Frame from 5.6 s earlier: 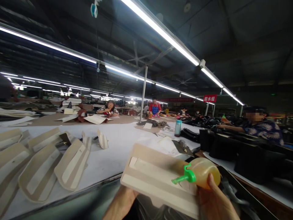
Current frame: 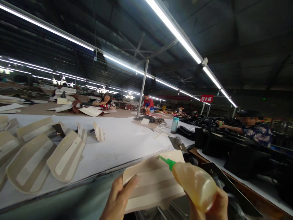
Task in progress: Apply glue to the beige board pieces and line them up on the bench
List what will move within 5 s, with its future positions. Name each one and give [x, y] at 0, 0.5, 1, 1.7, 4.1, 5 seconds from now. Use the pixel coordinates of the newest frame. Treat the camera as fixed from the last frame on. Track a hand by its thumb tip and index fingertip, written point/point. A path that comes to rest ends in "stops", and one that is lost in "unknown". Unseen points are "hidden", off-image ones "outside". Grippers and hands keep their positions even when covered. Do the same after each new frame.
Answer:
yellow glue bottle with green nozzle: [194, 183] [201, 181] [204, 177] [212, 176] hidden [229, 189]
beige striped board piece: [153, 182] [156, 182] [154, 181] [154, 182] hidden [88, 154]
right hand: [194, 188]/[207, 185] [192, 184]/[211, 185] [194, 181]/[215, 185] [200, 175]/[224, 183] unknown

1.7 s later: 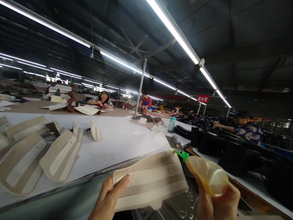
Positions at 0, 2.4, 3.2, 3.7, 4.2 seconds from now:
yellow glue bottle with green nozzle: [206, 174] hidden [222, 186] [225, 173] [192, 170]
beige striped board piece: [150, 181] hidden [83, 154] stops
beige striped board piece: hidden hidden [213, 172] [201, 187] [169, 177]

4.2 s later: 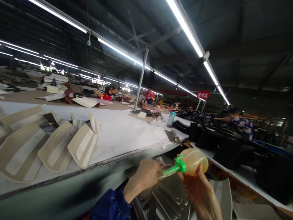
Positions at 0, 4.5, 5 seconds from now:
yellow glue bottle with green nozzle: [192, 163] [203, 170] [200, 174]
beige striped board piece: [168, 169] [161, 173] [158, 174]
left hand: [161, 172]/[163, 173] [144, 171]/[142, 161] [145, 170]/[145, 162]
right hand: [197, 164]/[187, 157] [191, 170]/[210, 175] [193, 171]/[210, 175]

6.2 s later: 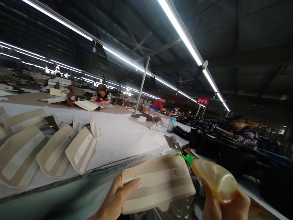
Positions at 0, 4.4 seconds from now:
right hand: [203, 174]/[223, 183] [217, 182]/[216, 184]

